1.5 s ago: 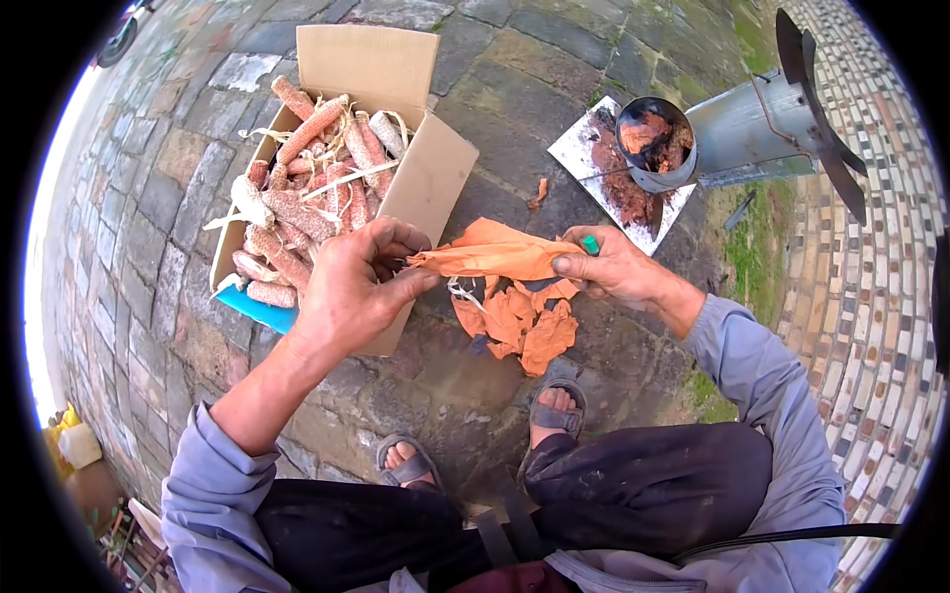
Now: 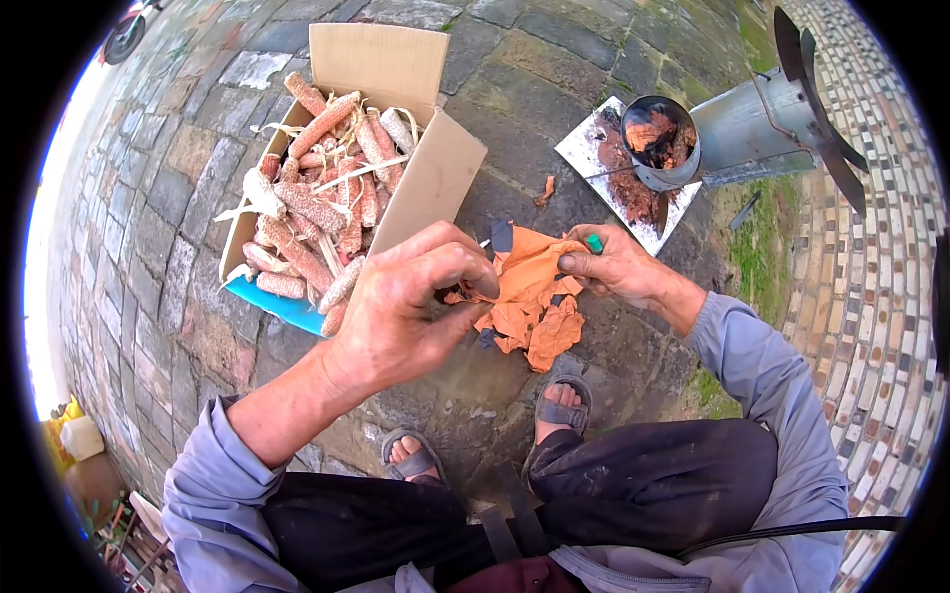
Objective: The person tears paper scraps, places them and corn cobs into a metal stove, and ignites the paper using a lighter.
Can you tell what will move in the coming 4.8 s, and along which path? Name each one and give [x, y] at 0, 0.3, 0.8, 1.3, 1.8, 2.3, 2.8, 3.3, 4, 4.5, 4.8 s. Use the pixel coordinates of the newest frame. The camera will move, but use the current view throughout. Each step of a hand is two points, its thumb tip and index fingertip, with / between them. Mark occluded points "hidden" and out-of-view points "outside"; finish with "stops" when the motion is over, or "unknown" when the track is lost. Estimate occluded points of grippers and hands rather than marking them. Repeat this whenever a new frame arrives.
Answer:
large orange paper strip: [525, 268] [527, 269] [521, 265] [510, 258] [511, 251] [512, 213] [605, 125] [638, 127] [645, 131] [653, 136] [653, 140]
green lighter: [594, 243] [593, 245] [588, 248] [589, 250] [593, 244] [601, 266] [586, 296] stops
left hand: [478, 306]/[481, 292] [485, 311]/[466, 296] [484, 302]/[453, 275] [459, 272]/[450, 244] [444, 264]/[435, 248] [441, 235]/[429, 225] [551, 135]/[540, 130] [597, 135]/[586, 128] [611, 141]/[600, 135] [621, 150]/[607, 146] [626, 162]/[604, 152]
right hand: [561, 257]/[565, 264] [561, 260]/[562, 266] [558, 263]/[559, 265] [558, 268]/[556, 264] [561, 260]/[563, 259] [573, 280]/[576, 283] [558, 314]/[563, 315] [559, 306]/[564, 309] stops

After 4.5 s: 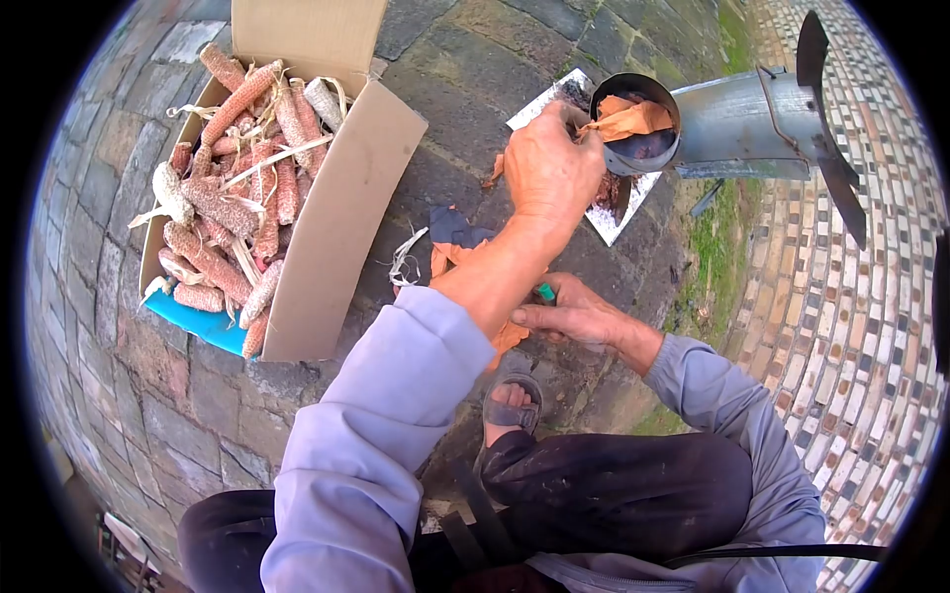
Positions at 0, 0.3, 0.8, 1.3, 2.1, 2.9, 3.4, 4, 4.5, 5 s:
green lighter: [545, 294] [545, 295] [542, 298] [501, 321] [501, 348] [498, 194] [484, 222] [463, 293] [462, 291] [477, 282]
left hand: [592, 134]/[574, 128] [596, 148]/[570, 134] [556, 147]/[505, 117] [347, 270]/[339, 213] [329, 324]/[334, 300] [340, 294]/[342, 264] [396, 292]/[396, 253] [436, 314]/[419, 287] [421, 299]/[417, 280] [414, 289]/[414, 272]
right hand: [513, 314]/[516, 314] [513, 316]/[518, 315] [510, 323]/[516, 322] [474, 359]/[486, 340] [490, 386]/[498, 357] [513, 200]/[510, 175] [472, 235]/[477, 225] [433, 327]/[431, 300] [423, 333]/[429, 291] [431, 300]/[437, 297]

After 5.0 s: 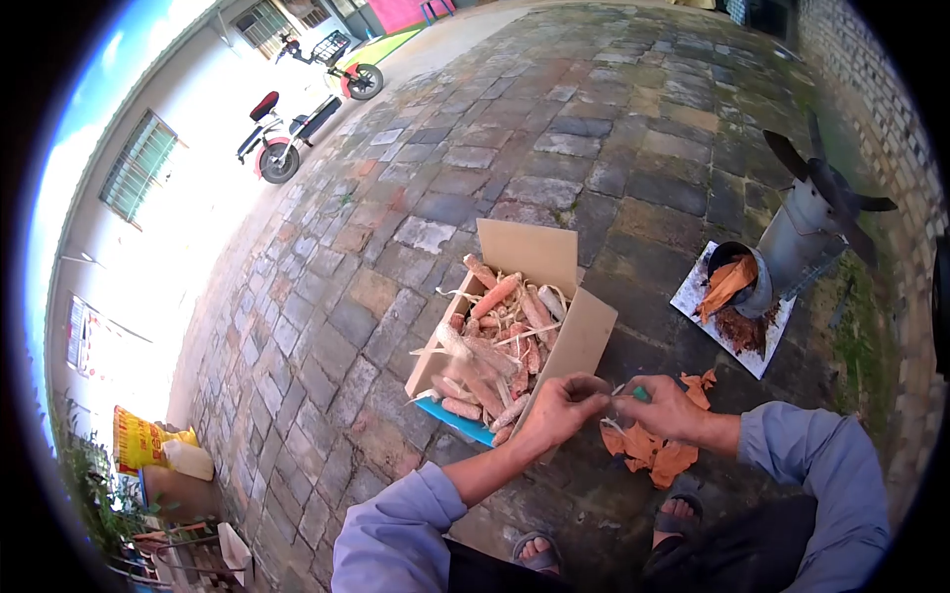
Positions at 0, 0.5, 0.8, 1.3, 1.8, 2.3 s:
right hand: [614, 402]/[619, 406] [629, 395]/[632, 407] stops

